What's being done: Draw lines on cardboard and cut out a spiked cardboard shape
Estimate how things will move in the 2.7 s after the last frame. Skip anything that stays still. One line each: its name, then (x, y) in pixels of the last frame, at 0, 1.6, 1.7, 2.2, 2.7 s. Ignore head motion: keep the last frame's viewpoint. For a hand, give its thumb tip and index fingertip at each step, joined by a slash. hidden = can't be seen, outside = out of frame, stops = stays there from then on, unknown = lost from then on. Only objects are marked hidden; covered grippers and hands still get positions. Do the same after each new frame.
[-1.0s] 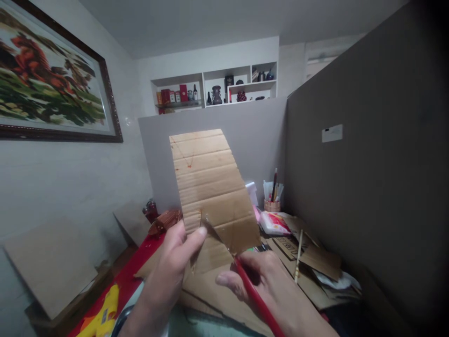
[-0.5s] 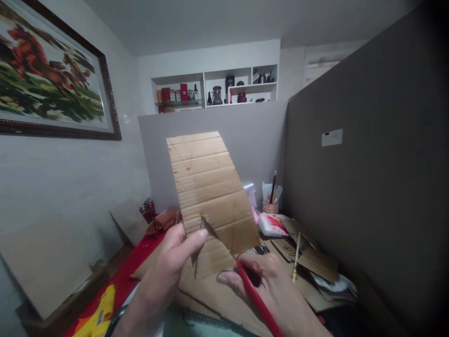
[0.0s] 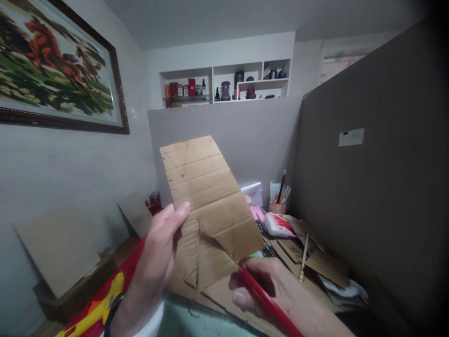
red-handled scissors: (243, 272) hidden (232, 274) (237, 269) hidden
left hand: (196, 201)/(200, 203) (189, 203)/(182, 230) (189, 203)/(180, 230) (192, 205)/(178, 234) (185, 203)/(197, 211)

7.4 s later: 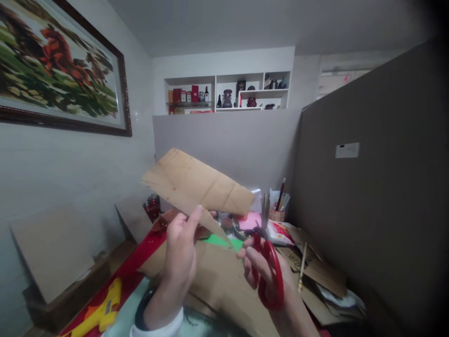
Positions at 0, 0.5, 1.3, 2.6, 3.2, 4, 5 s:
cardboard piece with drawn zigzag lines: (196, 187) (221, 200) (218, 201) (170, 190) (182, 198) stops
red-handled scissors: (265, 245) (293, 244) (299, 255) (242, 279) (239, 286) stops
left hand: (204, 204)/(205, 214) (219, 216)/(214, 222) (227, 228)/(227, 236) (196, 211)/(190, 210) (210, 219)/(202, 226) (215, 221)/(201, 228) (219, 221)/(206, 228)
right hand: (245, 243)/(243, 246) (267, 235)/(269, 247) (267, 237)/(267, 251) (227, 300)/(229, 296) (224, 301)/(227, 302) (215, 294)/(238, 307) (219, 288)/(232, 303)

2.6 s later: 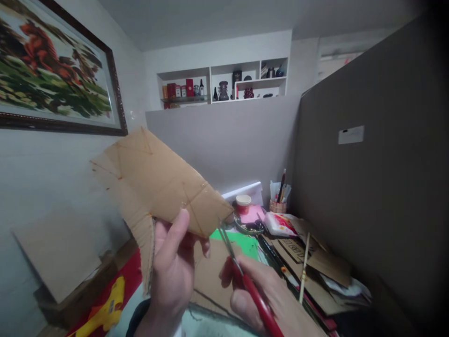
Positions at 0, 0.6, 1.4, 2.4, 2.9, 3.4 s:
cardboard piece with drawn zigzag lines: (161, 187) (175, 195) (174, 191) (173, 192) (173, 192) (174, 199)
left hand: (190, 208)/(185, 207) (206, 216)/(199, 223) (211, 217)/(197, 225) (216, 217)/(203, 225) (219, 222)/(207, 225) (207, 216)/(200, 226)
right hand: (226, 299)/(230, 294) (222, 303)/(228, 300) (214, 295)/(239, 305) (218, 287)/(234, 299) (222, 282)/(234, 298) (217, 288)/(234, 303)

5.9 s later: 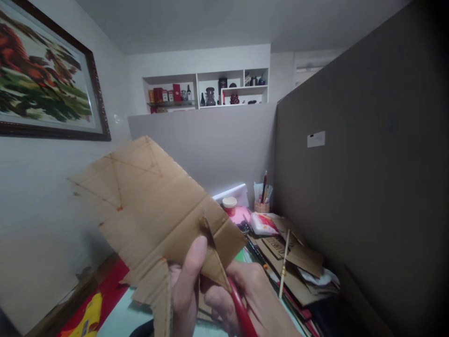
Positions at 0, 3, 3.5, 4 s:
cardboard piece with drawn zigzag lines: (158, 215) hidden hidden (152, 232)
red-handled scissors: (231, 284) (233, 293) (230, 294) (229, 288)
right hand: (196, 289)/(213, 300) (234, 336)/(209, 278) (222, 304)/(213, 309) (213, 310)/(224, 316)

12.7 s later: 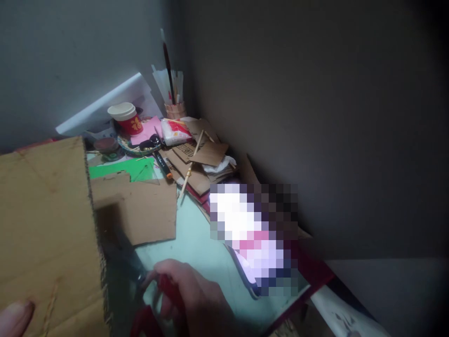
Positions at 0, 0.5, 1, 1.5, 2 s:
red-handled scissors: hidden (155, 274) (175, 286) (74, 302) (54, 264)

